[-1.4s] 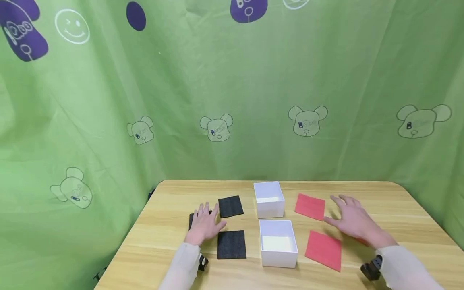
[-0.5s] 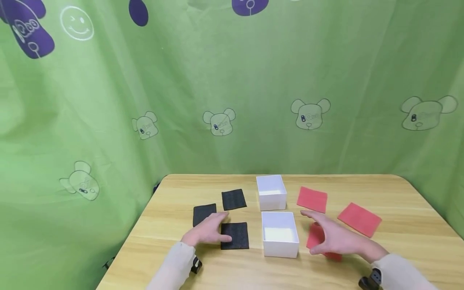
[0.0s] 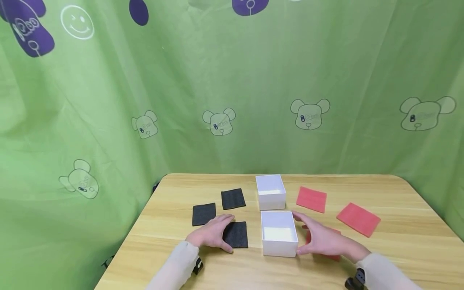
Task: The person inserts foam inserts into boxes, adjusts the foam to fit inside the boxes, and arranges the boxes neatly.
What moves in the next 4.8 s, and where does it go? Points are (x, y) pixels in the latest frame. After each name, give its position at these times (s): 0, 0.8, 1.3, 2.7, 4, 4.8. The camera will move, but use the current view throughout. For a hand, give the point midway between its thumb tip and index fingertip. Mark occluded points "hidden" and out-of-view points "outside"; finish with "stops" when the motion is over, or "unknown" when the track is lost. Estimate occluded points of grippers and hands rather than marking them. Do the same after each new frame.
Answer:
black foam square: (236, 235) (236, 235) (237, 234) (268, 219) (278, 224) (278, 224)
left hand: (245, 231) (247, 232) (249, 231) (278, 217) (287, 221) (288, 221)

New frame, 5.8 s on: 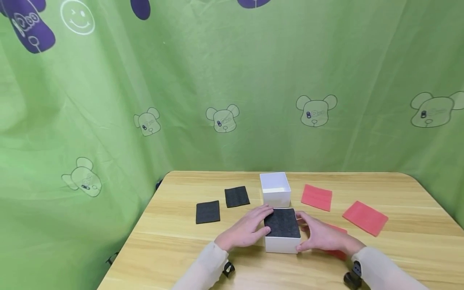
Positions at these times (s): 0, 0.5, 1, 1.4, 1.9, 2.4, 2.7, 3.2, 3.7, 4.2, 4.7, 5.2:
left hand: (283, 216) (289, 218) (299, 221) (300, 223) (300, 224) (293, 223) (289, 223) (300, 225) (298, 224) (254, 206) (223, 208) (216, 210)

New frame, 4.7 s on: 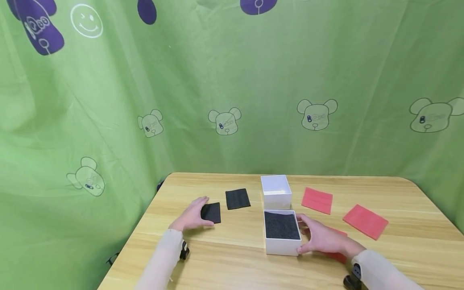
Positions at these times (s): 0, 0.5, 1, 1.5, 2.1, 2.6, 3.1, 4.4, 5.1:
black foam square: (210, 213) (210, 213) (210, 214) (213, 213) (220, 202) (244, 205) (267, 213) (283, 224) (283, 224)
left hand: (224, 209) (217, 211) (220, 212) (222, 212) (231, 202) (253, 206) (276, 214) (292, 225) (289, 223)

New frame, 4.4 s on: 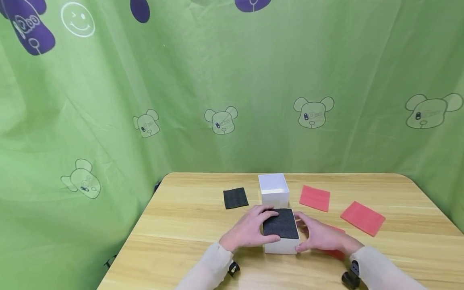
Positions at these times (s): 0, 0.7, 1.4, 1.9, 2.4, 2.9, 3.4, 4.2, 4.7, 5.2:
left hand: (290, 224) (287, 221) (284, 219) (283, 220) (291, 223) (298, 225) (301, 227) (284, 222) (271, 204) (248, 195)

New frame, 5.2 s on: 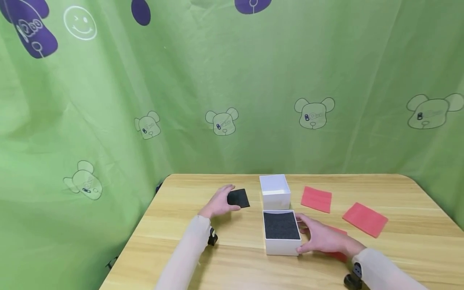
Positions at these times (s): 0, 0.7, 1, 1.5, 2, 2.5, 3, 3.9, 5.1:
black foam square: (238, 198) (238, 199) (239, 200) (238, 208) (238, 210) (243, 208) (266, 217) (281, 225) (282, 225)
left hand: (249, 196) (249, 198) (248, 199) (247, 207) (248, 209) (253, 207) (277, 217) (292, 224) (295, 224)

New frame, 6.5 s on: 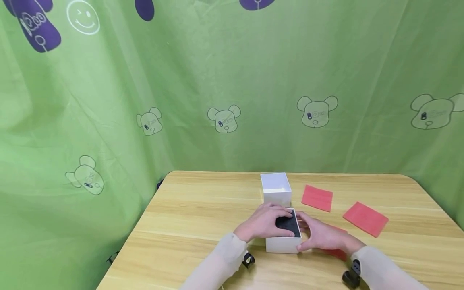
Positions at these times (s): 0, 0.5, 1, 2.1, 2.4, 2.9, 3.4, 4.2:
left hand: (304, 223) (300, 224) (295, 224) (285, 222) (285, 223) (285, 224) (287, 222) (292, 225)

